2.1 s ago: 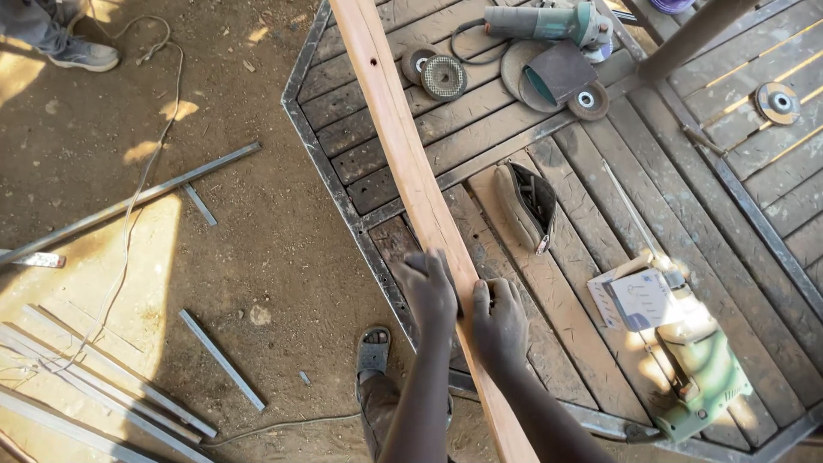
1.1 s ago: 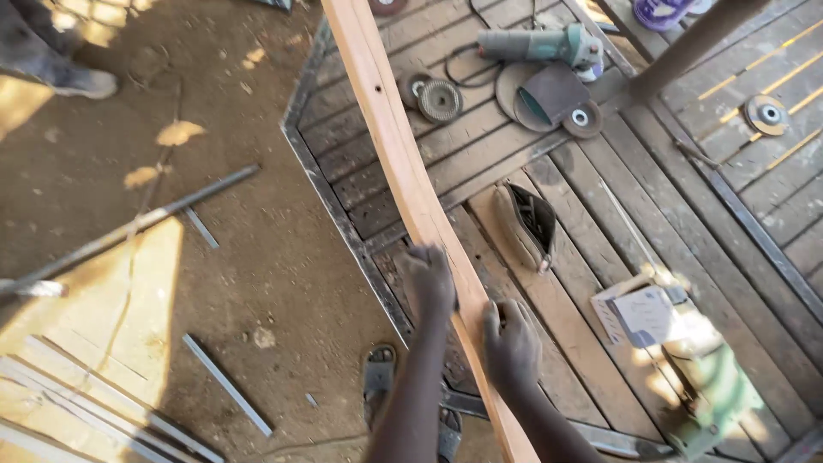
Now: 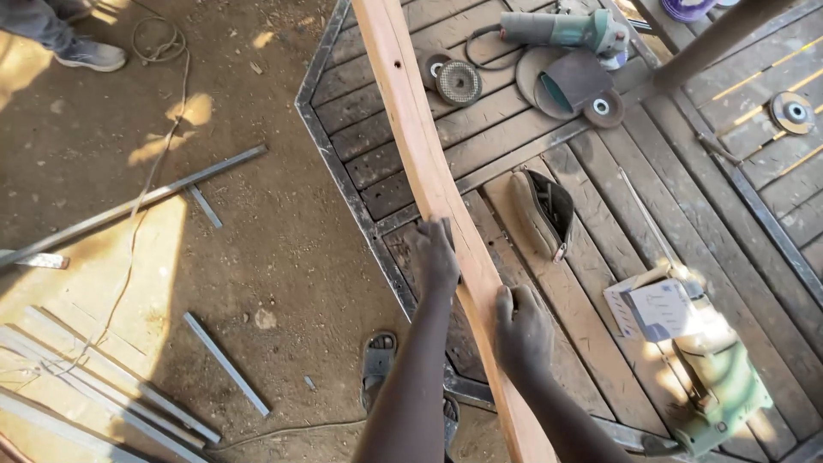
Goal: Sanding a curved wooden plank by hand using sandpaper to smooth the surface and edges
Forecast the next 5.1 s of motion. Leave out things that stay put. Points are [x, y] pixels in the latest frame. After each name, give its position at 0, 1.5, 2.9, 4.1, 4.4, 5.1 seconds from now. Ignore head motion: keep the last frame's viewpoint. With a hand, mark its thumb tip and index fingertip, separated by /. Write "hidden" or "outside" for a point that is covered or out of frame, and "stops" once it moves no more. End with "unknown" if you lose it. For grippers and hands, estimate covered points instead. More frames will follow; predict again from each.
curved wooden plank: [440, 199] [443, 190] [435, 183] [447, 196] [447, 204] [440, 198]
folded piece of sandpaper: [447, 240] hidden hidden hidden [450, 245] [467, 289]
left hand: [434, 224]/[436, 237] [428, 173]/[417, 179] [428, 193]/[414, 198] [436, 190]/[417, 194] [440, 202]/[430, 216] [424, 203]/[429, 186]

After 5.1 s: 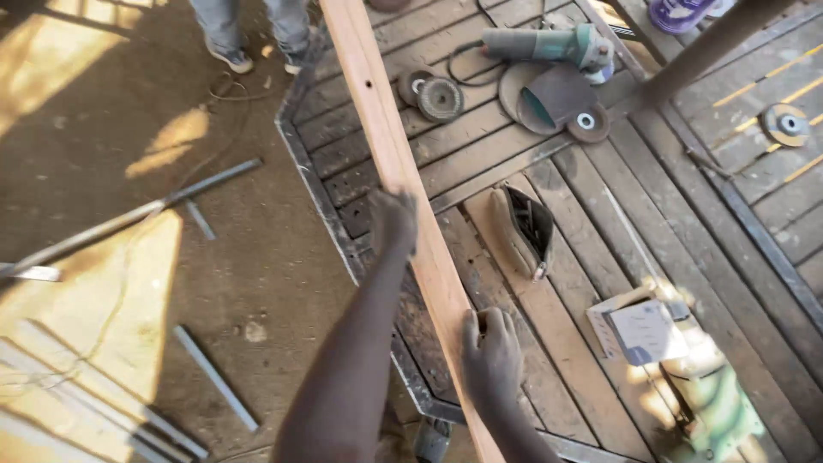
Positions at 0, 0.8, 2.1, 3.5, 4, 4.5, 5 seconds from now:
curved wooden plank: [417, 219] [423, 246] [432, 211] [422, 209] [431, 204] [424, 208] [428, 213]
folded piece of sandpaper: [444, 312] [469, 391] [515, 377] outside [452, 337] [479, 459] outside
left hand: [403, 223]/[409, 206] [464, 351]/[428, 334] [454, 194]/[404, 200] [448, 203]/[397, 185] [450, 197]/[405, 184] [450, 195]/[396, 177] [446, 197]/[395, 183]
right hand: [476, 320]/[476, 336] [489, 399]/[492, 384] [530, 380]/[520, 387] outside [460, 339]/[484, 311] [487, 443]/[524, 412] outside/[510, 459]

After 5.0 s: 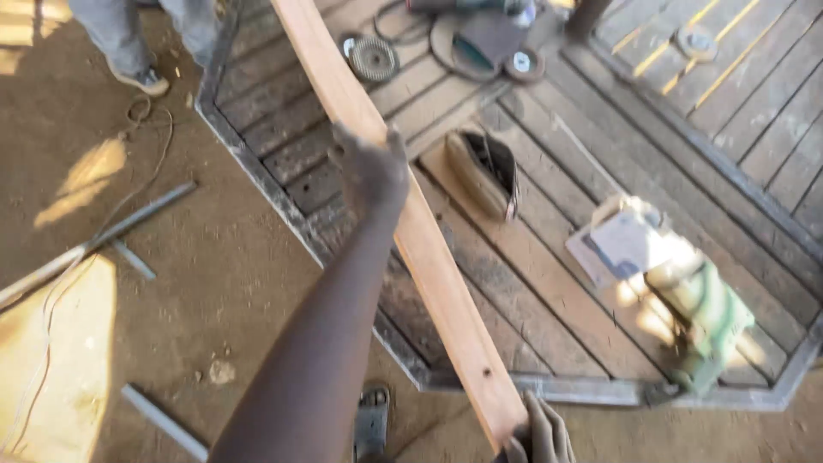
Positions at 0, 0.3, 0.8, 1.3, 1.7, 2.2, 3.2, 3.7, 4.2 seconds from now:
curved wooden plank: [375, 148] [366, 121] [356, 113] [360, 102] [364, 112] [411, 178] [408, 255] [413, 266] [447, 292]
folded piece of sandpaper: [514, 444] [408, 225] [422, 254] [439, 285] [396, 200] [469, 338] outside outside outside
left hand: [391, 124]/[332, 121] [374, 115]/[339, 116] [347, 89]/[376, 118] [330, 107]/[377, 122] [327, 93]/[345, 111] [465, 217]/[424, 221] [428, 220]/[385, 224] [432, 223]/[397, 216] unknown
right hand: [512, 421]/[518, 393] [420, 213]/[425, 192] [415, 251]/[430, 224] [428, 281]/[461, 237] [415, 180]/[441, 140] outside outside outside outside

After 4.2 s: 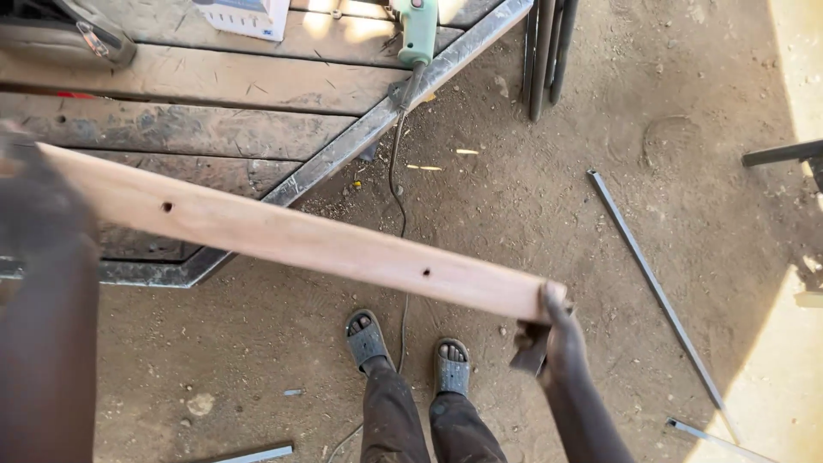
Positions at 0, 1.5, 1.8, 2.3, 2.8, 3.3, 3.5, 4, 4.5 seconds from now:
curved wooden plank: [96, 190] [72, 76] outside [10, 48] [32, 51] [31, 60] [25, 60] [54, 80] [28, 77]
folded piece of sandpaper: [530, 350] [534, 215] [579, 232] [590, 220] [548, 251] [614, 244] [543, 249] [623, 239] [610, 216]
right hand: [545, 287]/[531, 297] [535, 212]/[535, 192] [535, 226]/[541, 198] [555, 220]/[553, 207] [508, 224]/[508, 205] [546, 224]/[548, 201] [498, 229]/[496, 207] [564, 218]/[562, 198] [553, 210]/[553, 190]

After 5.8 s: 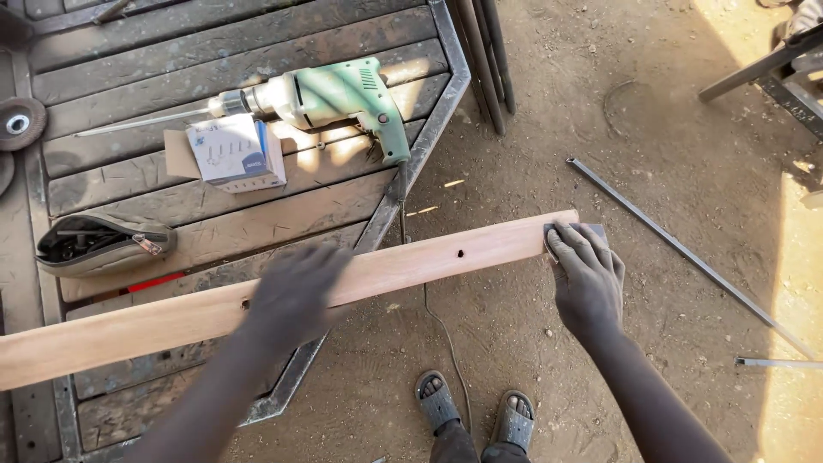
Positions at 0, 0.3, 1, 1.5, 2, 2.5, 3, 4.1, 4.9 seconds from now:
curved wooden plank: [58, 351] [29, 338] outside outside outside outside outside outside [19, 345]
folded piece of sandpaper: [581, 238] [505, 268] [318, 278] [294, 284] [277, 281] [496, 246] [552, 243] [557, 223] [597, 248]
left hand: [341, 313]/[345, 255] [238, 329]/[193, 297] [238, 323]/[195, 284] [230, 321]/[202, 275] [229, 316]/[204, 274] [223, 320]/[198, 280] [220, 322]/[193, 280] [240, 320]/[202, 280] [269, 315]/[227, 281]
right hand: [547, 262]/[546, 235] [482, 282]/[469, 247] [302, 324]/[274, 289] [287, 325]/[250, 303] [267, 322]/[254, 286] [442, 259]/[436, 229] [508, 244]/[504, 221] [569, 200]/[565, 211] unknown

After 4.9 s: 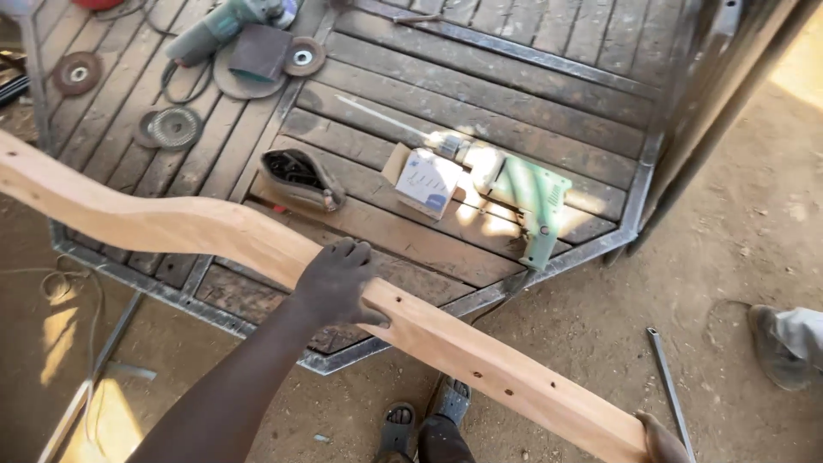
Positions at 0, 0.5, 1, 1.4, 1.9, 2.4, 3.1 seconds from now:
curved wooden plank: [244, 235] [275, 215] [297, 223] [287, 220] [295, 224] [412, 296] [597, 417]
folded piece of sandpaper: [638, 451] outside outside [476, 331] outside outside outside
left hand: [382, 322]/[371, 275] [406, 297]/[383, 262] [408, 256]/[387, 257] [389, 248]/[383, 253] [395, 245]/[388, 243] [420, 266]/[417, 262] [623, 407]/[592, 387]

